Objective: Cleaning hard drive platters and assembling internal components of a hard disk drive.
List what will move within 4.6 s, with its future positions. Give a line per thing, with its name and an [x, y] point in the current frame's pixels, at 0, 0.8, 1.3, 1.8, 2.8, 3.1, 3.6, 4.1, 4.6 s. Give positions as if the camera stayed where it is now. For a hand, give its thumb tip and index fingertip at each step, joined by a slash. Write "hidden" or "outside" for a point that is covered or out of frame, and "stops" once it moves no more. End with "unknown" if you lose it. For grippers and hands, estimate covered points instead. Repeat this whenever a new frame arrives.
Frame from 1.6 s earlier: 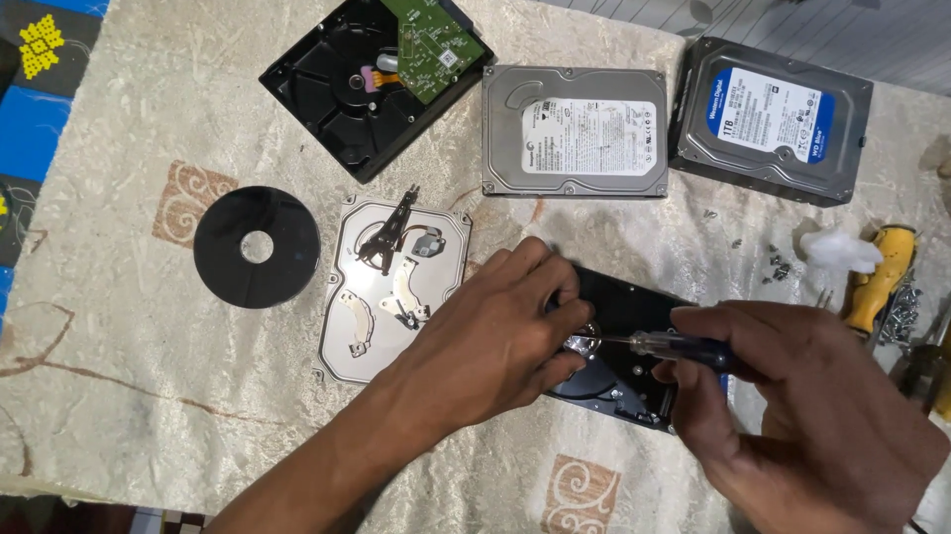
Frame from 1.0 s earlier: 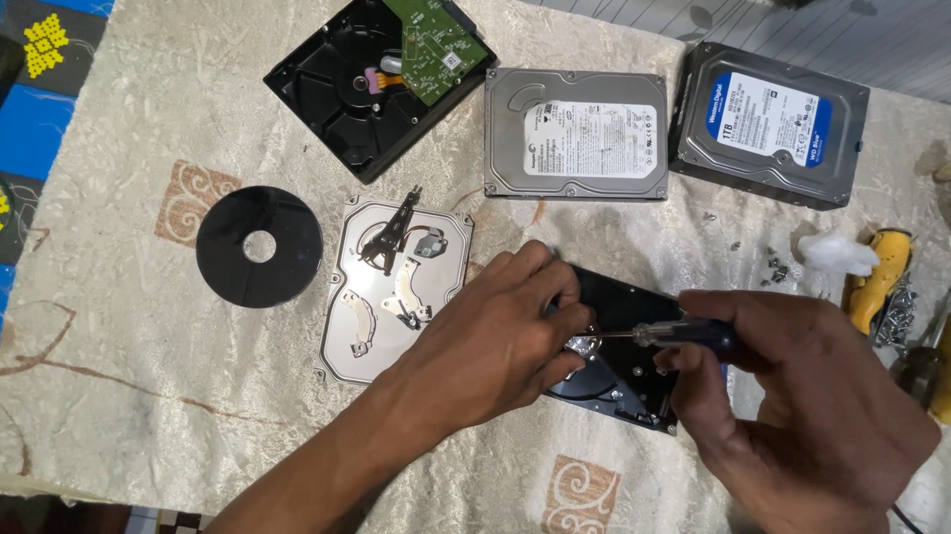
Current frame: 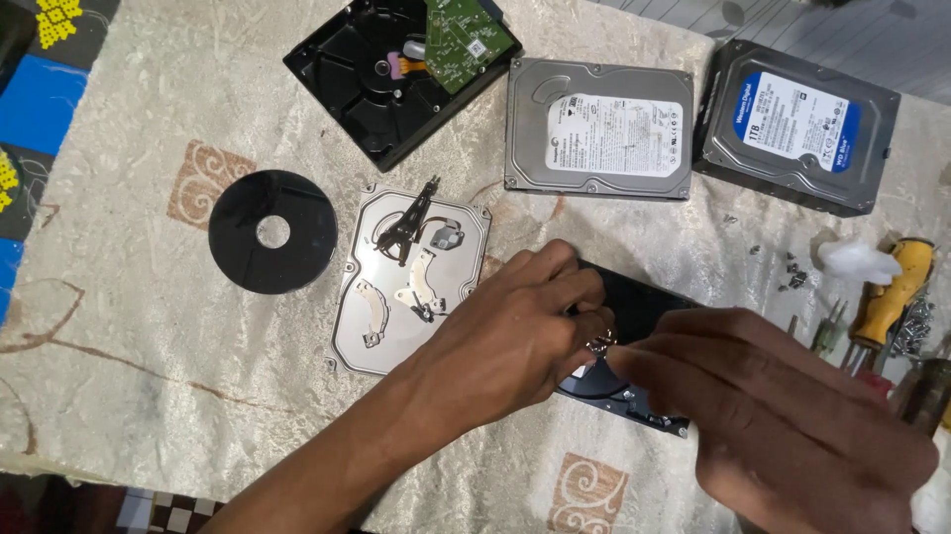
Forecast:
blue-handled precision screwdriver: [660, 343] [647, 339] [665, 354] [637, 359] hidden hidden hidden [679, 388] [686, 374]
left hand: [594, 355]/[597, 327] [592, 371]/[625, 301] [636, 365]/[639, 339] [592, 374]/[597, 319] [562, 345]/[645, 266] [585, 361]/[613, 314] [629, 368]/[627, 361] [644, 367]/[651, 351] [650, 365]/[660, 341]
right hand: [669, 422]/[621, 357] [691, 365]/[653, 323] [628, 376]/[660, 320] [636, 408]/[636, 349] [658, 398]/[646, 358] [676, 392]/[655, 362] [661, 412]/[663, 361] [678, 409]/[664, 362] [662, 398]/[678, 331]

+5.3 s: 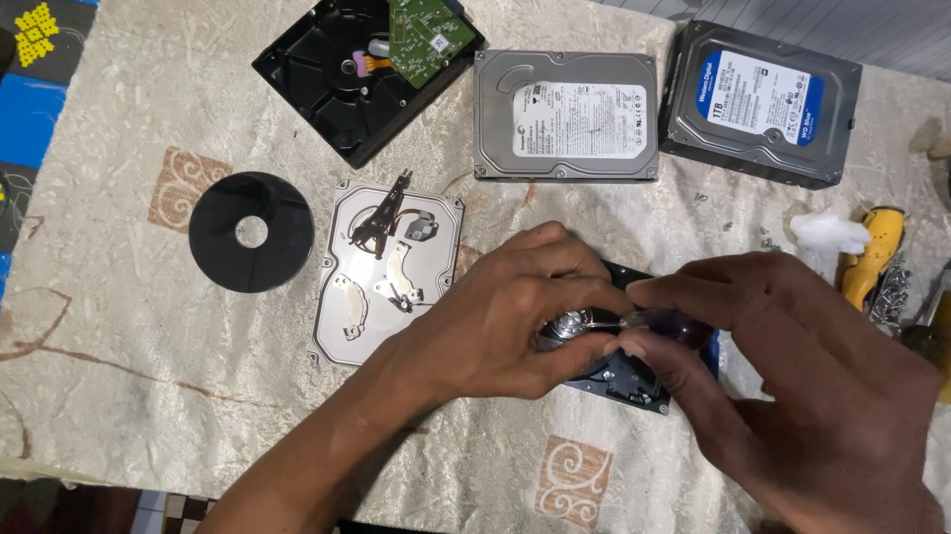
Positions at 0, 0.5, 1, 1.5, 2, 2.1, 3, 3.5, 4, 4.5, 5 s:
blue-handled precision screwdriver: [651, 322] [649, 331] [657, 327] [685, 319] [709, 311] [718, 309] [837, 258] [660, 297] [645, 299] [620, 306] [619, 310]
left hand: [615, 340]/[622, 312] [620, 343]/[607, 320] [581, 333]/[605, 306] [581, 322]/[604, 299] [597, 334]/[581, 326] [602, 325]/[577, 329] [638, 241]/[652, 234] [575, 357]/[574, 288] [572, 354]/[561, 295] [573, 349]/[564, 293] [580, 351]/[558, 301]
right hand: [626, 337]/[646, 288] [627, 347]/[641, 286] [666, 344]/[641, 287] [692, 346]/[679, 271] [723, 331]/[708, 261] [730, 324]/[720, 264] [824, 278]/[889, 213] [660, 302]/[672, 258] [647, 301]/[648, 261] [618, 326]/[621, 275] [617, 344]/[622, 278]

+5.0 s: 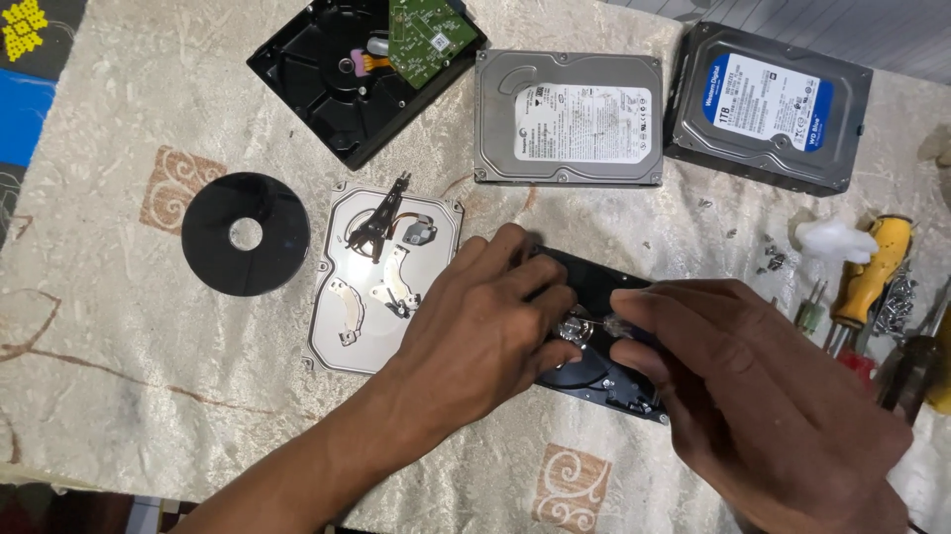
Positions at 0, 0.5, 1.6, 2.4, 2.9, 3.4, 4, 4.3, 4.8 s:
blue-handled precision screwdriver: [618, 326] [622, 326] [612, 332] [607, 329] [617, 324] [601, 325] [630, 333] [642, 320] [638, 323]
left hand: [577, 360]/[555, 309] [578, 354]/[559, 303] [571, 352]/[555, 300] [574, 351]/[557, 306] [572, 354]/[557, 304] [571, 357]/[560, 301] [591, 329]/[597, 315] [583, 375]/[592, 287] [559, 372]/[630, 278]
right hand: [615, 361]/[621, 294] [616, 361]/[626, 297] [610, 363]/[623, 287] [623, 350]/[619, 277] [675, 355]/[632, 312] [659, 357]/[602, 314] [612, 349]/[634, 289] [619, 324]/[683, 294] [640, 332]/[644, 279]

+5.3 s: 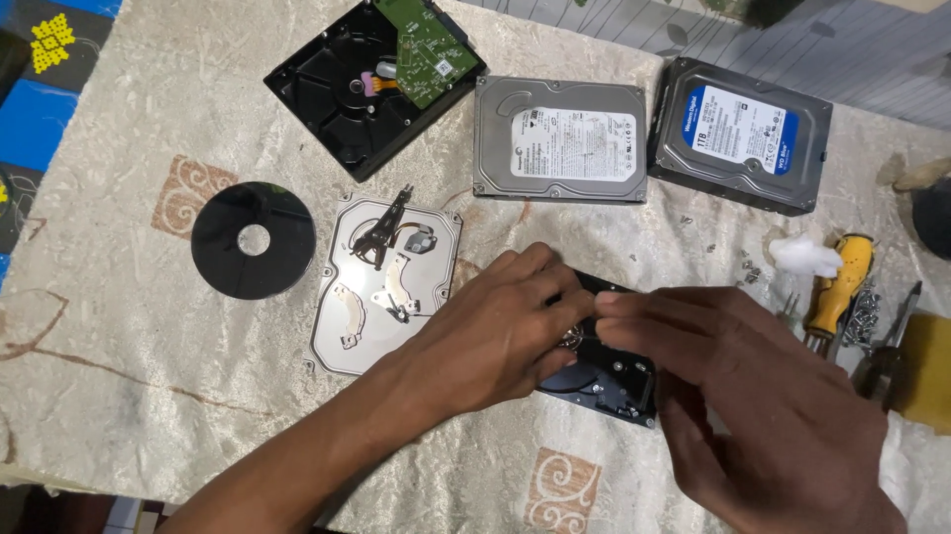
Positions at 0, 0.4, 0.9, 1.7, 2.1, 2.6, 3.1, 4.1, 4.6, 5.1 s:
blue-handled precision screwdriver: hidden hidden hidden [658, 347] [668, 348] [663, 356] [668, 358] [873, 347] [813, 355] [698, 324]
left hand: [565, 361]/[590, 305] [567, 363]/[582, 323] [568, 365]/[587, 321] [607, 353]/[618, 336] [611, 353]/[616, 335] [608, 356]/[600, 328] [564, 350]/[578, 340] [560, 326]/[558, 317] [573, 326]/[571, 331] [554, 324]/[583, 312]
right hand: [655, 355]/[608, 327] [632, 406]/[609, 336] [663, 383]/[609, 328] [614, 377]/[638, 282] [610, 348]/[632, 334] [607, 349]/[629, 326] [622, 357]/[669, 299] [818, 337]/[927, 300] [743, 337]/[812, 317] [666, 344]/[672, 314]

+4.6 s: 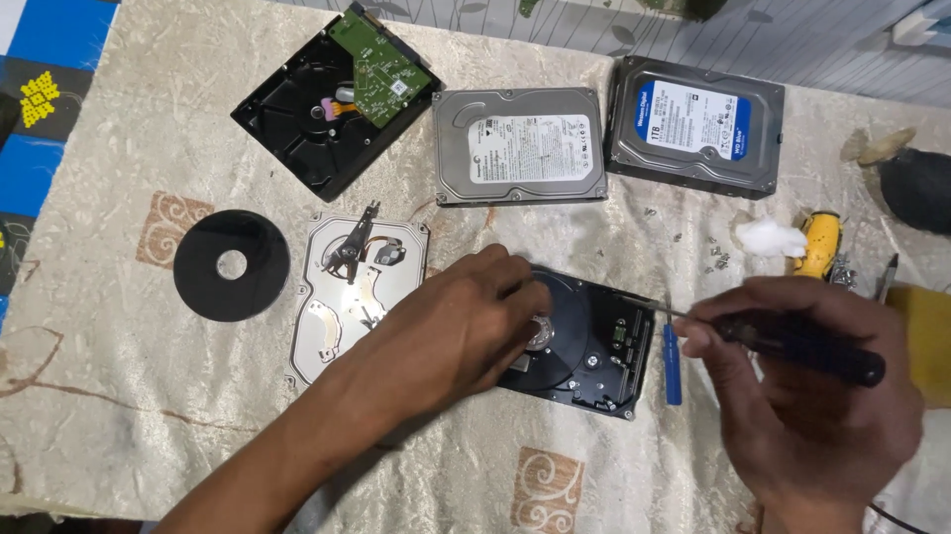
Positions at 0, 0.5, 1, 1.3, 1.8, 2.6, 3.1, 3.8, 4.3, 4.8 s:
blue-handled precision screwdriver: [750, 332] [649, 311] [591, 351] [591, 349] [590, 352] [592, 356] [591, 355] [592, 348] [709, 298] [713, 297]
left hand: [531, 323]/[529, 327] [517, 323]/[544, 308] [527, 328]/[542, 315] [534, 320]/[539, 311] [536, 324]/[535, 312] [557, 339]/[532, 328] [523, 316]/[534, 307] [540, 301]/[528, 303] [615, 253]/[612, 255] [566, 250]/[564, 257]
right hand: [685, 320]/[747, 295] [621, 333]/[624, 303] [570, 366]/[554, 346] [568, 367]/[556, 355] [572, 368]/[557, 340] [572, 370]/[561, 366] [573, 368]/[556, 329] [580, 371]/[561, 323] [676, 322]/[680, 280] [687, 314]/[693, 263]

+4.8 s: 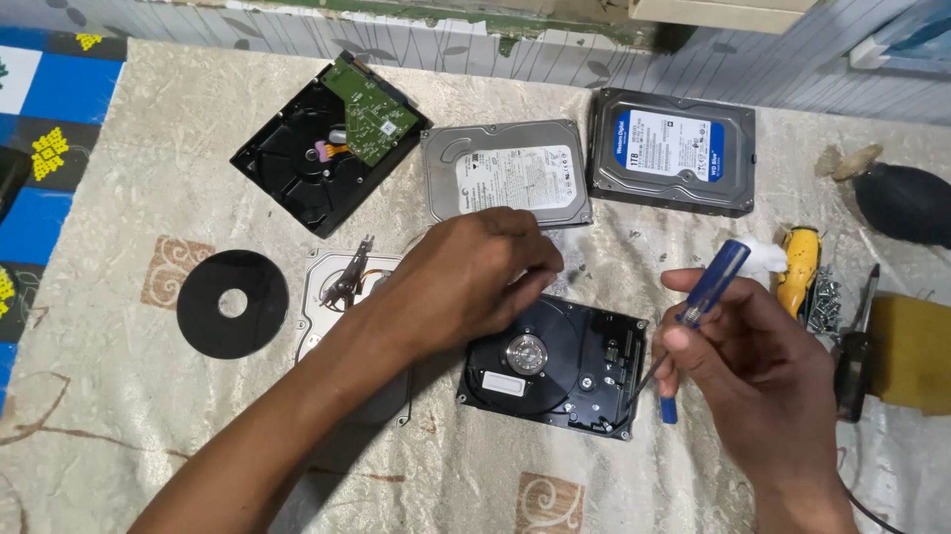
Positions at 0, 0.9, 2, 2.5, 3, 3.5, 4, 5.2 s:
blue-handled precision screwdriver: [689, 316] [576, 358] [528, 378] [546, 373] [508, 367] [542, 374] [553, 362] [532, 359]
left hand: [548, 276]/[547, 283] [518, 382]/[510, 339] [521, 376]/[505, 338] [518, 360]/[499, 347] [515, 348]/[500, 350] [525, 368]/[507, 344] [525, 371]/[506, 346] [526, 374]/[509, 334]
right hand: [667, 334]/[670, 284] [537, 366]/[578, 338] [527, 391]/[542, 379] [532, 392]/[557, 367] [548, 403]/[517, 370] [550, 395]/[529, 367] [551, 372]/[545, 354] [526, 373]/[548, 330]

